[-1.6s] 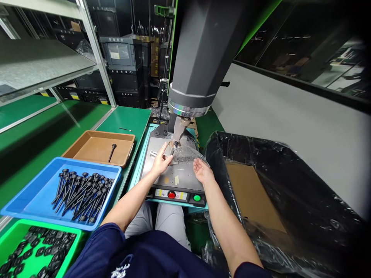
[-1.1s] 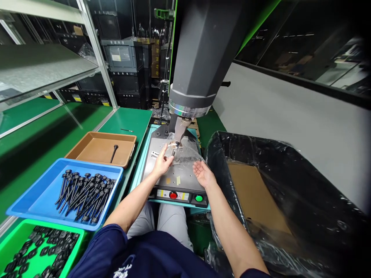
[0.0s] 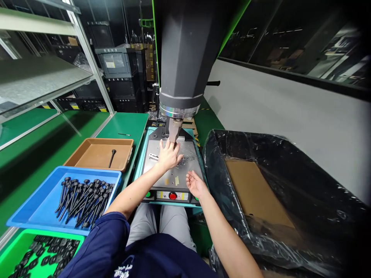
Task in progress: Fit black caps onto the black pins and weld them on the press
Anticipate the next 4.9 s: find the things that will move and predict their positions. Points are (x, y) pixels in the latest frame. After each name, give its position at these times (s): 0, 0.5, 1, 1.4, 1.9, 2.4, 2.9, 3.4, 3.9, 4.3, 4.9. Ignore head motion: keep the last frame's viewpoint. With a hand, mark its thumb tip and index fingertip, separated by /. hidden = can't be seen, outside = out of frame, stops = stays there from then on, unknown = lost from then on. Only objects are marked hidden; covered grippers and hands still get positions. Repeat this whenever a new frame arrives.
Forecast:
left hand: (182, 156)/(181, 144) (175, 160)/(175, 147) (170, 159)/(174, 148) (173, 147)/(174, 144) (171, 151)/(173, 144) (171, 153)/(172, 146) (170, 153)/(172, 146) (170, 153)/(170, 146) (159, 161)/(156, 151) (147, 191)/(139, 181) (146, 194)/(140, 182)
right hand: (191, 171)/(189, 172) (180, 170)/(180, 172) (174, 146)/(172, 144) (174, 146)/(171, 143) (175, 147)/(172, 143) (175, 146)/(172, 145) (179, 146)/(177, 140) (189, 160)/(189, 153) (206, 182)/(206, 175) (201, 200)/(209, 195) (198, 201)/(207, 195)

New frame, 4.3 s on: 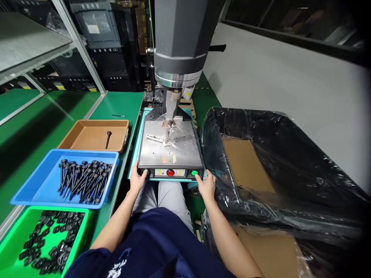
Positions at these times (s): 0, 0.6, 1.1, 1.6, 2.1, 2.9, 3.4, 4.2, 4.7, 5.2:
clear plastic film: (173, 133) (173, 133) (173, 133) (173, 133) (173, 133) (175, 132) (168, 129) (164, 132) (171, 135) (171, 135)
black pin: (169, 128) (169, 128) (169, 128) (169, 128) (169, 128) (169, 128) (170, 126) (168, 160) (164, 158) (154, 160)
left hand: (145, 169)/(137, 160) (144, 172)/(138, 162) (142, 171)/(138, 162) (142, 170)/(139, 162) (137, 165)/(135, 161) (168, 139)/(168, 135) (167, 131)/(162, 117) (157, 139)/(152, 125) (163, 171)/(165, 163) (157, 174)/(159, 175)
right hand: (196, 174)/(204, 170) (194, 175)/(202, 170) (193, 177)/(203, 170) (193, 178)/(204, 171) (194, 178)/(204, 171) (162, 158)/(158, 152) (168, 127)/(169, 122) (169, 152)/(168, 149) (163, 157)/(165, 150) (150, 166)/(151, 165)

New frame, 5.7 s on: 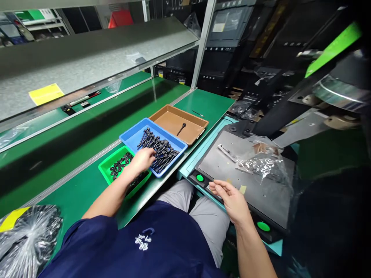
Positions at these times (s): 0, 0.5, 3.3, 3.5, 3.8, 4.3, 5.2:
black pin: (213, 188) hidden hidden outside (236, 214) (234, 210) (238, 214)
black cap: hidden hidden hidden (185, 175) (217, 197) (230, 206) (231, 205)
left hand: (154, 157)/(155, 155) (141, 144)/(140, 143) (157, 171)/(157, 165) (186, 180)/(187, 174) (224, 206)/(226, 195) (236, 206)/(240, 205) (232, 209)/(236, 204)
right hand: (216, 184)/(213, 181) (216, 195)/(214, 193) unknown

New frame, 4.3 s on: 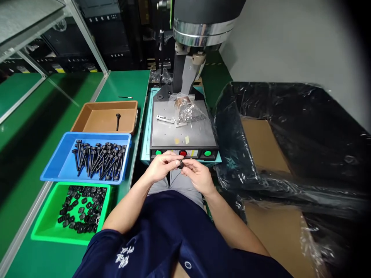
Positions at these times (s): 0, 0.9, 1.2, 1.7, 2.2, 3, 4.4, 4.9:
clear plastic film: (185, 110) (185, 110) (185, 110) (185, 110) (185, 110) (185, 110) (189, 106) (191, 105)
black pin: (183, 165) (187, 166) (186, 166) (190, 166) (191, 157) (204, 144) hidden hidden
black cap: (180, 164) (180, 163) (182, 164) (187, 164) (190, 156) (210, 135) hidden hidden
left hand: (180, 163)/(184, 159) (181, 166)/(182, 160) (181, 168)/(184, 162) (185, 165)/(187, 163) (189, 160)/(190, 153) (176, 118)/(175, 116) (174, 99)/(167, 93) (185, 104)/(177, 93)
right hand: (182, 168)/(181, 163) (185, 167)/(182, 163) (186, 167)/(184, 164) (186, 166)/(186, 162) (189, 159)/(188, 154) (204, 131)/(202, 133) (204, 85)/(208, 86) (202, 87)/(204, 88)

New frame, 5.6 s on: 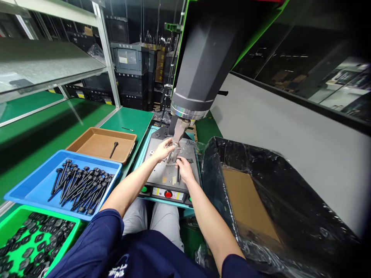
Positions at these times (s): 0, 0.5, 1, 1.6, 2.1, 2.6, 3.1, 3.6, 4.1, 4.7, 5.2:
clear plastic film: (185, 151) (185, 152) (184, 150) (184, 152) (183, 151) (180, 149) (171, 149) (167, 148) (169, 147) (174, 147) (184, 149)
black pin: (179, 169) (173, 153) stops
left hand: (174, 147)/(173, 139) (170, 148)/(174, 137) (170, 149)/(173, 138) (171, 150)/(172, 139) (170, 150)/(171, 139) (168, 152)/(171, 143) (160, 151)/(159, 149) (156, 151)/(154, 148) (161, 146)/(158, 143) (173, 138)/(166, 135) (182, 156)/(167, 150)
right hand: (176, 160)/(176, 158) (176, 148)/(177, 143) (177, 144)/(175, 143) (175, 147)/(178, 143) (178, 157)/(179, 151) (183, 154)/(184, 150) (182, 155)/(182, 151) (177, 154)/(175, 152) (180, 150)/(177, 148) (177, 146)/(177, 136) (187, 151)/(180, 156)

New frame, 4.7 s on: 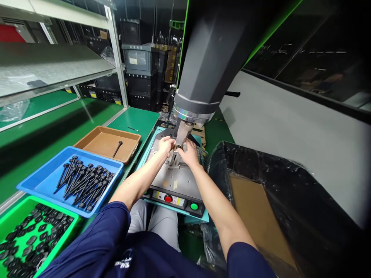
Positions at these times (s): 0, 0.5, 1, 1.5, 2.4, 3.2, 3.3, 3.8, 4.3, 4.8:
clear plastic film: (177, 149) (187, 152) (187, 158) (185, 149) (178, 143) (178, 142) (178, 141) (177, 142) (176, 146) (177, 149)
left hand: (176, 139)/(170, 136) (184, 159)/(169, 152) (165, 150)/(157, 147) (171, 137)/(167, 132) (166, 140)/(163, 131) (165, 147)/(163, 140) (164, 148)/(162, 142) (162, 149)/(160, 143) (160, 149)/(156, 144) (143, 184)/(139, 172)
right hand: (180, 149)/(181, 138) (191, 154)/(183, 159) (191, 172)/(196, 170) (199, 154)/(203, 153) (197, 152)/(201, 145) (197, 152)/(201, 146) (196, 152)/(200, 146) (194, 152)/(199, 147) (198, 153)/(201, 153) (199, 198)/(208, 192)

